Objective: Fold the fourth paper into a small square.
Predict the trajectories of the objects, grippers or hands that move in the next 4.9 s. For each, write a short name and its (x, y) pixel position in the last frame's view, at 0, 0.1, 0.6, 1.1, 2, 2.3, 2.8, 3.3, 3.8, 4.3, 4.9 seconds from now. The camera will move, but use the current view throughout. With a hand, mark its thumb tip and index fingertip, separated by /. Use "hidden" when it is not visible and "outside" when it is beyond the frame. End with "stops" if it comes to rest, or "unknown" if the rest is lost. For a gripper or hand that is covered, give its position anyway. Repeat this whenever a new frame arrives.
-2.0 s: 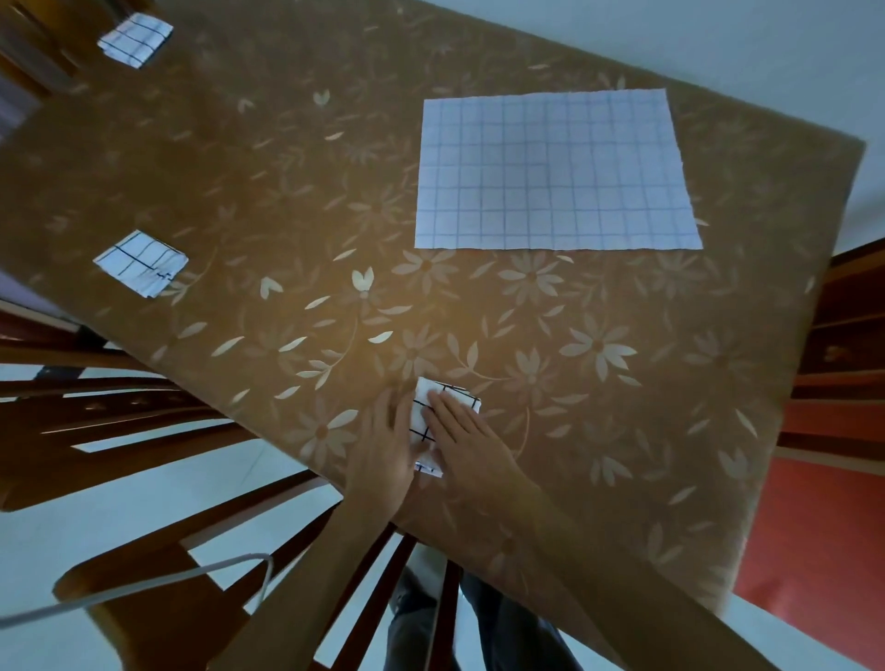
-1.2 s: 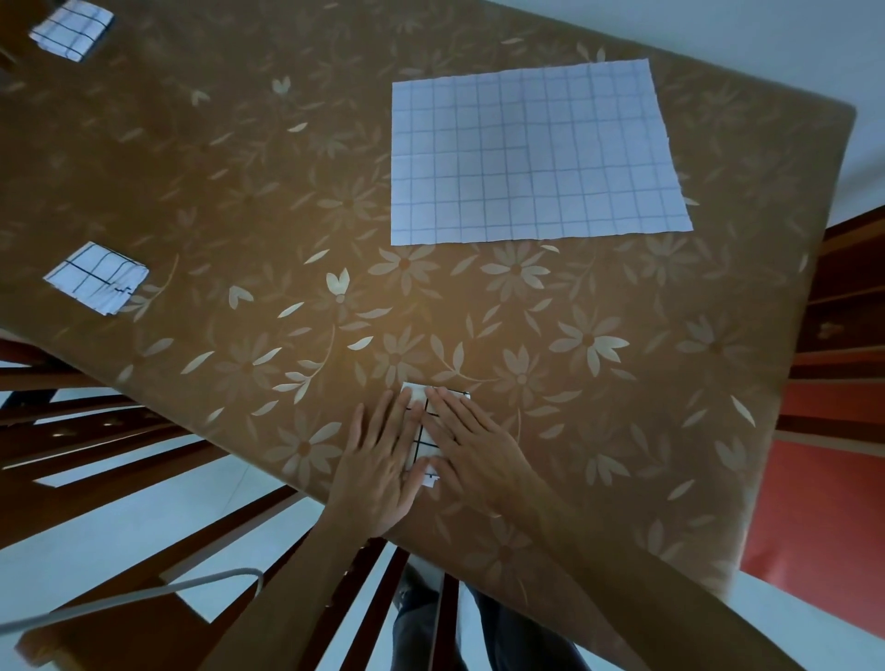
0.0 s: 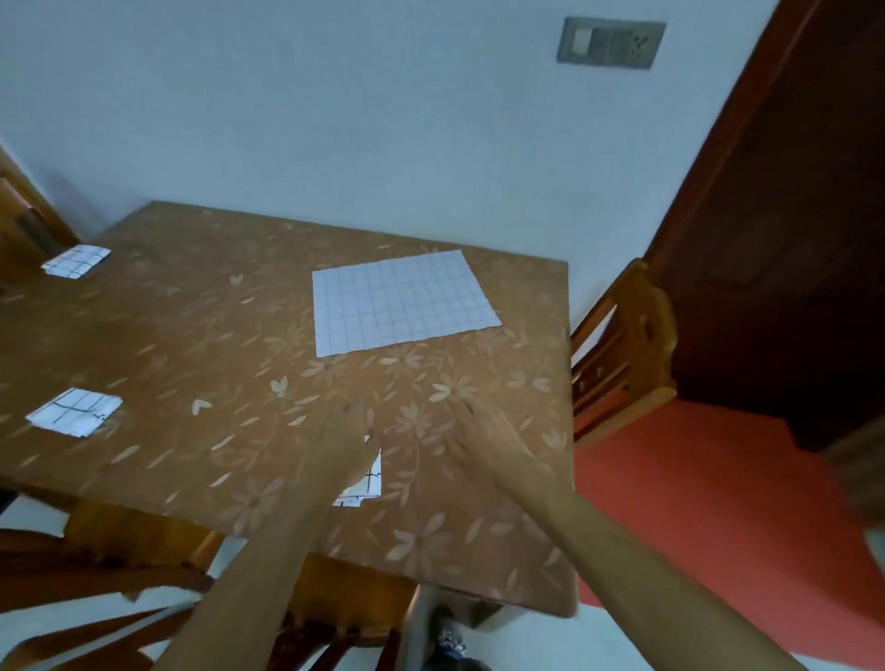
white grid-patterned paper (fourth): (400, 302) (400, 302) (400, 302) (400, 302) (422, 310) (452, 323) (445, 356) (463, 368) (470, 391) (466, 403) (463, 408)
left hand: (381, 419)/(367, 418) (392, 396)/(376, 415) (447, 347)/(435, 355) (477, 336)/(467, 337) (488, 349)/(491, 343) (508, 353)/(509, 359) (438, 371)/(446, 374) (460, 381)/(455, 378) (414, 386)/(413, 384) (396, 362)/(389, 370) (402, 352)/(391, 369)
right hand: (449, 429)/(449, 399) (461, 413)/(466, 389) (521, 343)/(519, 328) (521, 323)/(517, 316) (509, 332)/(499, 312) (531, 361)/(516, 350) (547, 392)/(539, 389) (534, 404)/(532, 392) (554, 371)/(544, 357) (516, 335)/(517, 340) (499, 343)/(505, 333)

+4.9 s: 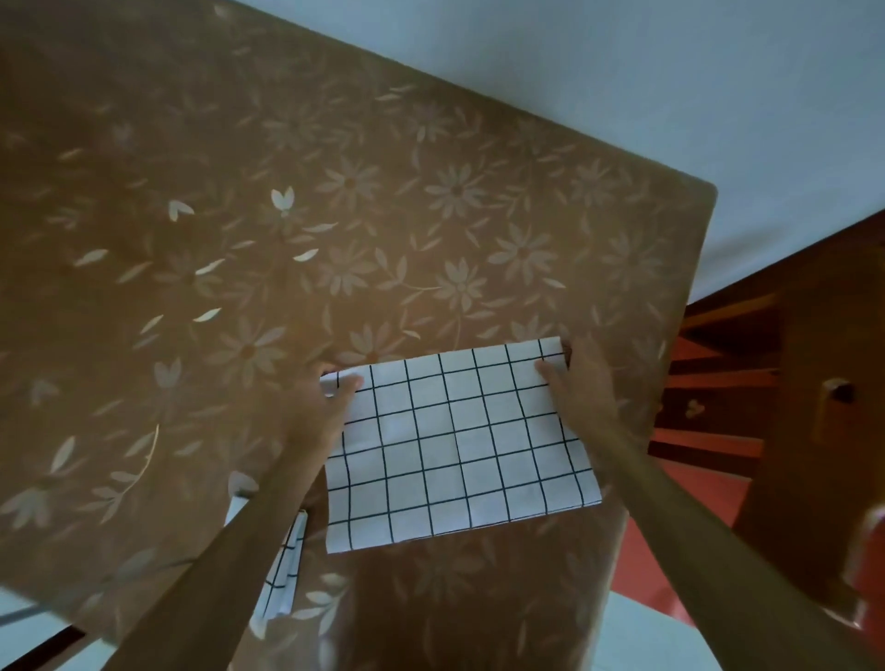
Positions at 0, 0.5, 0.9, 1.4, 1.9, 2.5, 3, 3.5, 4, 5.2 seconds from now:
white grid-patterned paper (fourth): (456, 443) (453, 441) (453, 446) (456, 444) (456, 452) (466, 469) (411, 467) (383, 461) (392, 450) (392, 454)
left hand: (362, 373)/(347, 382) (450, 458)/(441, 410) (452, 466)/(442, 413) (481, 497)/(443, 416) (445, 494)/(420, 436) (494, 522)/(493, 505) (386, 463)/(425, 482) (327, 478)/(329, 480) (371, 489)/(374, 438) (387, 467)/(382, 438)
right hand: (539, 363)/(557, 339) (452, 435)/(453, 390) (494, 435)/(507, 387) (483, 486)/(487, 442) (549, 486)/(574, 442) (577, 515)/(579, 513) (420, 530)/(418, 489) (373, 531)/(371, 490) (409, 530)/(410, 470) (443, 443)/(459, 402)

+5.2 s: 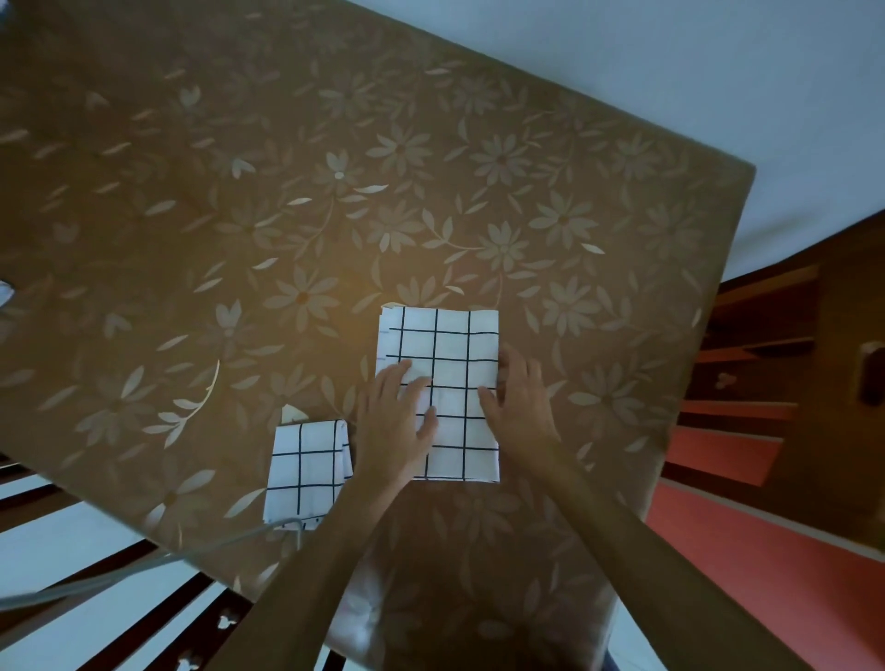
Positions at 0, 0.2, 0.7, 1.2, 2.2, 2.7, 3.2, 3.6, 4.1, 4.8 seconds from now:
white grid-patterned paper (fourth): (438, 393) (436, 394) (450, 417) (460, 429) (504, 415) (518, 423) (536, 440) (558, 430) (625, 347) (631, 308)
left hand: (431, 407)/(426, 382) (401, 383)/(403, 362) (405, 385)/(387, 339) (395, 404)/(410, 401) (515, 392)/(505, 401) (497, 405)/(499, 397) (470, 408)/(493, 410) (529, 431)/(521, 397) (620, 369)/(591, 335) (615, 371)/(612, 332)
right hand: (486, 387)/(502, 351) (481, 392)/(484, 372) (514, 401)/(497, 397) (537, 398)/(515, 391) (530, 377)/(537, 354) (541, 416)/(538, 403) (584, 413)/(562, 414) (579, 423)/(582, 380) (639, 330)/(651, 315) (602, 333)/(609, 295)

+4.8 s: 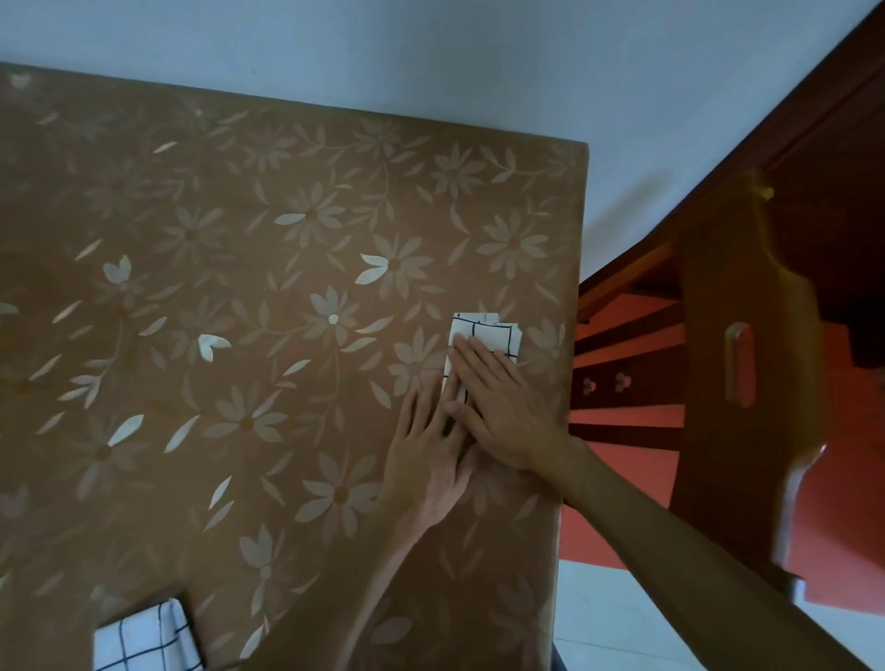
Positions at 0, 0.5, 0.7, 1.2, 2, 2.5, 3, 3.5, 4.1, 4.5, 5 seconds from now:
white grid-patterned paper (third): (147, 643) (147, 643) (147, 643) (147, 643) (152, 668) outside stops
left hand: (480, 433)/(471, 384) (485, 455)/(479, 404) (486, 455)/(479, 402) (427, 455)/(418, 411) outside outside outside outside outside outside unknown
right hand: (451, 397)/(454, 344) (460, 351)/(468, 306) (459, 349)/(469, 302) (472, 412)/(465, 378) outside/(146, 618) outside/(63, 669) outside/(111, 669) outside outside outside unknown

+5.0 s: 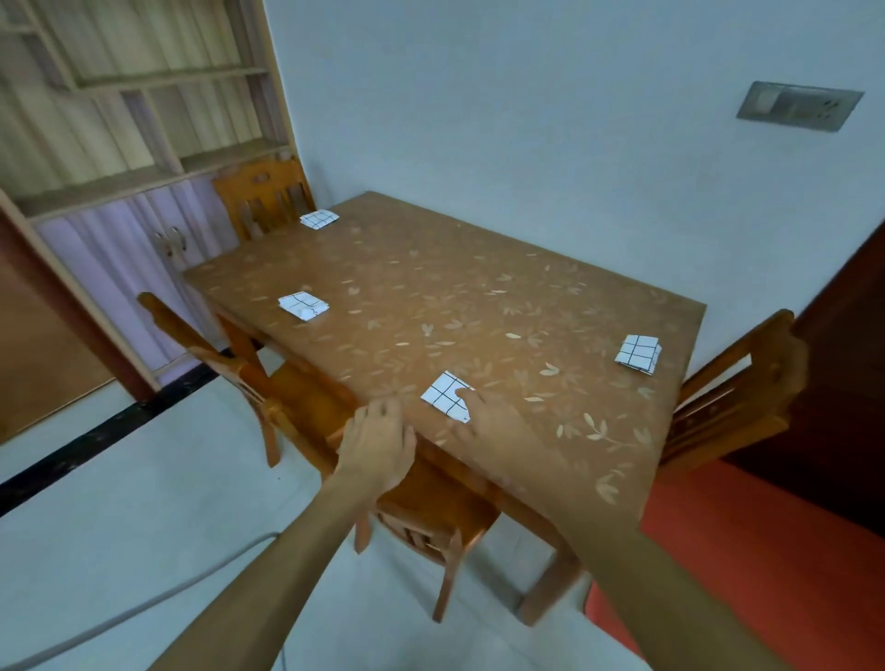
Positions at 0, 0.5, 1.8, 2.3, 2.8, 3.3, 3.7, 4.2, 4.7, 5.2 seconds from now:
white grid-patterned paper (second): (303, 304) (303, 304) (303, 304) (303, 307) (289, 305) (283, 299) stops
left hand: (409, 422)/(397, 407) (166, 416)/(171, 408) (262, 295)/(278, 286) (271, 303)/(284, 303) (254, 300)/(272, 297) (244, 277)/(261, 272) (247, 239)/(258, 233) (283, 225)/(295, 217) (290, 227)/(301, 218) (265, 229)/(271, 232)
right hand: (451, 418)/(462, 399) (234, 398)/(256, 372) (273, 305)/(296, 300) (277, 304)/(301, 304) (263, 299)/(286, 297) (267, 289)/(287, 285) (265, 253)/(281, 252) (287, 224)/(299, 223) (292, 221)/(306, 218) (279, 240)/(292, 238)

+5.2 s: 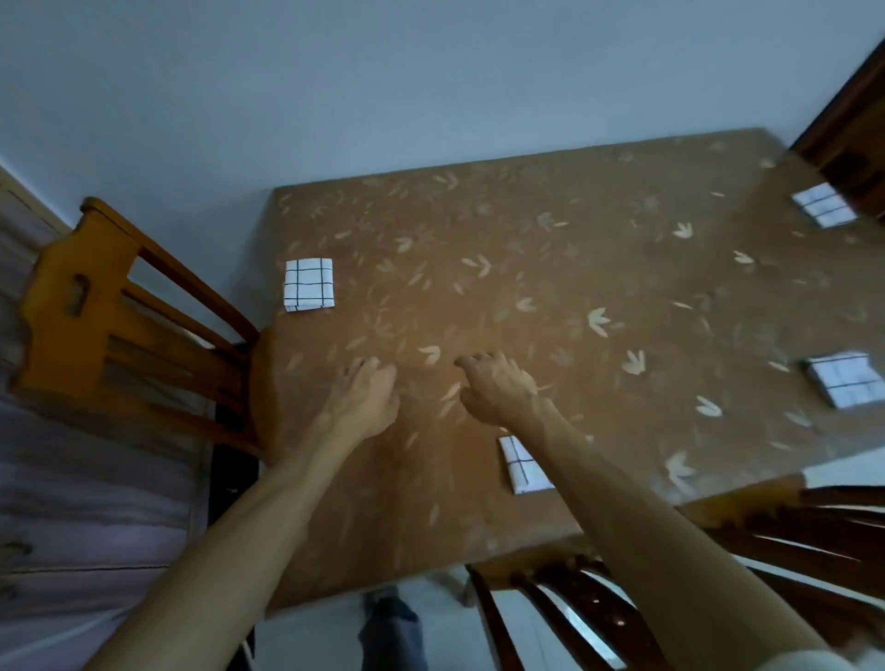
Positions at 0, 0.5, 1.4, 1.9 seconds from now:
left hand: (393, 391)/(390, 385) (793, 514)/(763, 498) outside outside/(870, 400)
right hand: (471, 388)/(461, 365) (860, 536)/(830, 499) outside outside

